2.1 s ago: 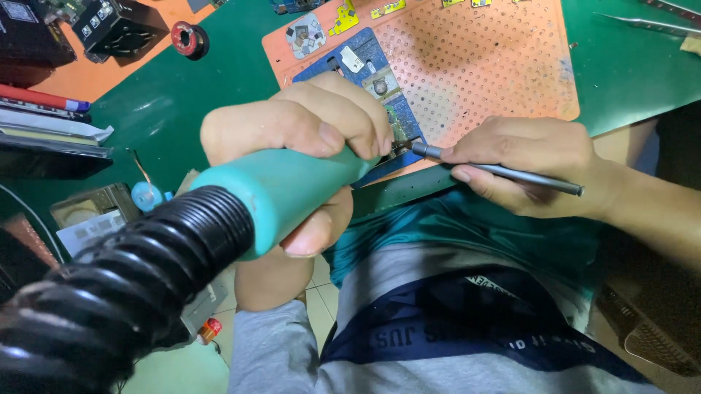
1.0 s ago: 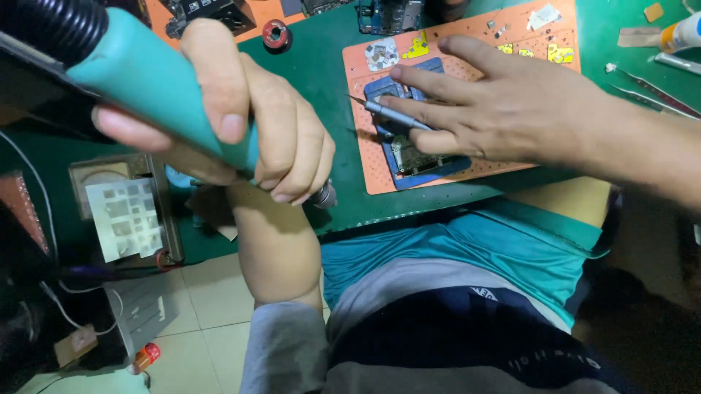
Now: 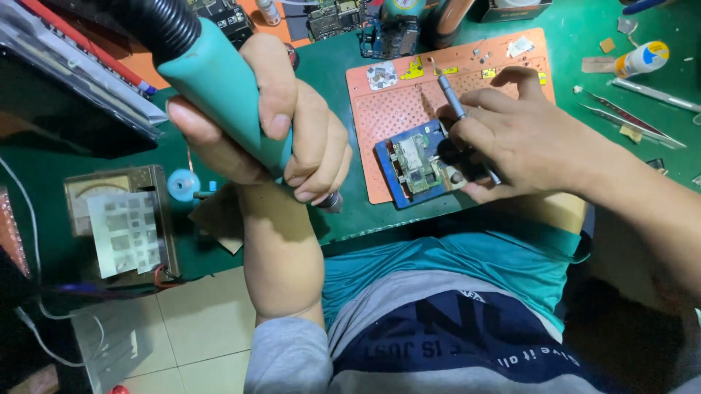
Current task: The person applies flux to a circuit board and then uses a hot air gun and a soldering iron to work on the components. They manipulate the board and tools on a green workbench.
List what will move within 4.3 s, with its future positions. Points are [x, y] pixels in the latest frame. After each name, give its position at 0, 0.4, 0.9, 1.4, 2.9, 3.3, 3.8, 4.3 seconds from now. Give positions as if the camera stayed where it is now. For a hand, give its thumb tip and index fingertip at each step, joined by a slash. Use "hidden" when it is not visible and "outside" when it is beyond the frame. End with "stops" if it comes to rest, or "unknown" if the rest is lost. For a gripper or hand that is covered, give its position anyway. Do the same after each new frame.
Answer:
teal hot air gun: [232, 98] [287, 81] [366, 85] [357, 91] [466, 121] [467, 123] [478, 136] [473, 134]
silver precision knife: [460, 115] [484, 110] [478, 122] [469, 112] [506, 219] [503, 223] [498, 227] [501, 229]
blue holder with clamped circuit board: [433, 160] [450, 142] [461, 141] [456, 147] [525, 117] stops
left hand: [179, 115]/[276, 125] [244, 97]/[322, 107] [341, 100]/[393, 105] [330, 103]/[385, 104] [482, 159]/[488, 110] [491, 160]/[484, 118] [492, 173]/[489, 126] [487, 173]/[485, 122]
right hand: [463, 187]/[461, 134] [473, 174]/[475, 126] [470, 191]/[476, 143] [472, 178]/[461, 130] [497, 217]/[483, 198] [494, 225]/[483, 203] [484, 227]/[480, 203] [485, 230]/[483, 204]

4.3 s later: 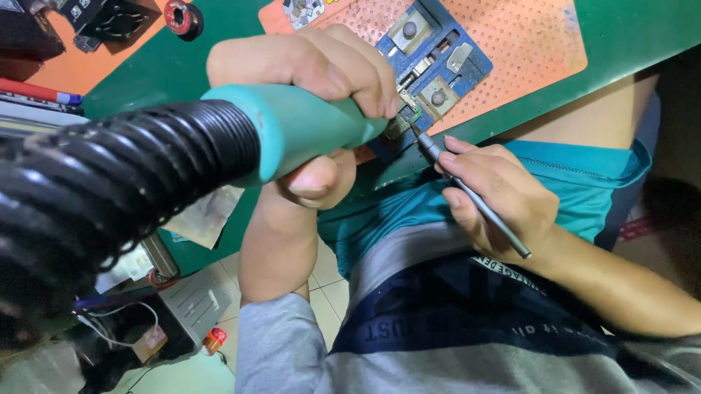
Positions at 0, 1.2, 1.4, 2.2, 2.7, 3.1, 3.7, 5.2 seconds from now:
teal hot air gun: [301, 129] [314, 137] [314, 134] [274, 164] [274, 163] [275, 165] [274, 164] [298, 148]
silver precision knife: [471, 193] [466, 189] [466, 188] [460, 185] stops
left hand: [317, 196]/[339, 93] [337, 194]/[351, 103] [344, 193]/[355, 100] [297, 236]/[328, 121] [297, 235]/[328, 124] [298, 233]/[325, 123] [294, 232]/[326, 122] [311, 220]/[343, 115]
right hand: [449, 197]/[447, 162] [446, 189]/[446, 161] stops

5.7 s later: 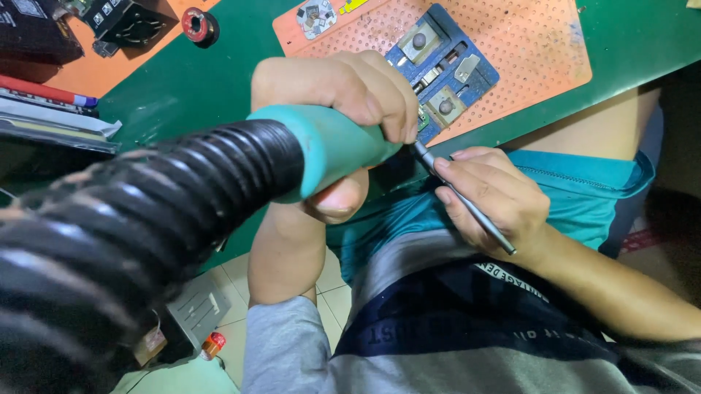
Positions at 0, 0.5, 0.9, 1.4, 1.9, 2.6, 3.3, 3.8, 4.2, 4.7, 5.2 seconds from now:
teal hot air gun: [331, 147] [329, 138] [329, 138] [344, 138] [352, 139] [333, 134] [328, 139] [319, 137] [333, 138] [289, 137] [333, 132]
left hand: [345, 212]/[368, 116] [343, 202]/[363, 118] [346, 189]/[363, 113] [355, 193]/[380, 117] [370, 198]/[385, 113] [347, 192]/[367, 112] [344, 198]/[363, 115] [340, 199]/[360, 116] [338, 198]/[365, 119] [299, 199]/[329, 104] [345, 182]/[361, 106]

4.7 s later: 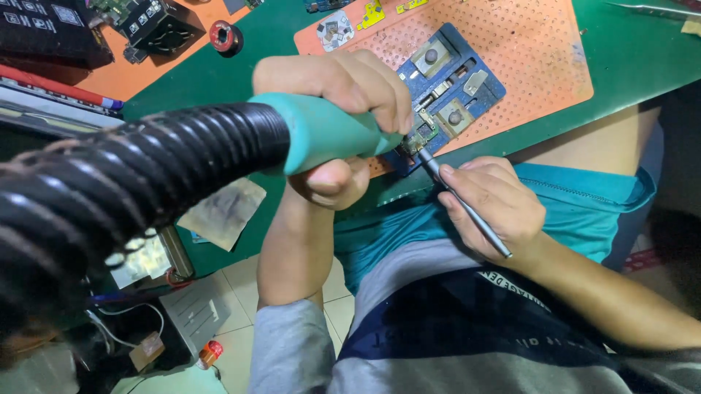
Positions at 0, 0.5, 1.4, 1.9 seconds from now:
teal hot air gun: [323, 131] [361, 129] [186, 148] [147, 156]
left hand: [332, 184]/[357, 105] [372, 172]/[385, 108] [149, 206]/[238, 135] [97, 194]/[201, 136]

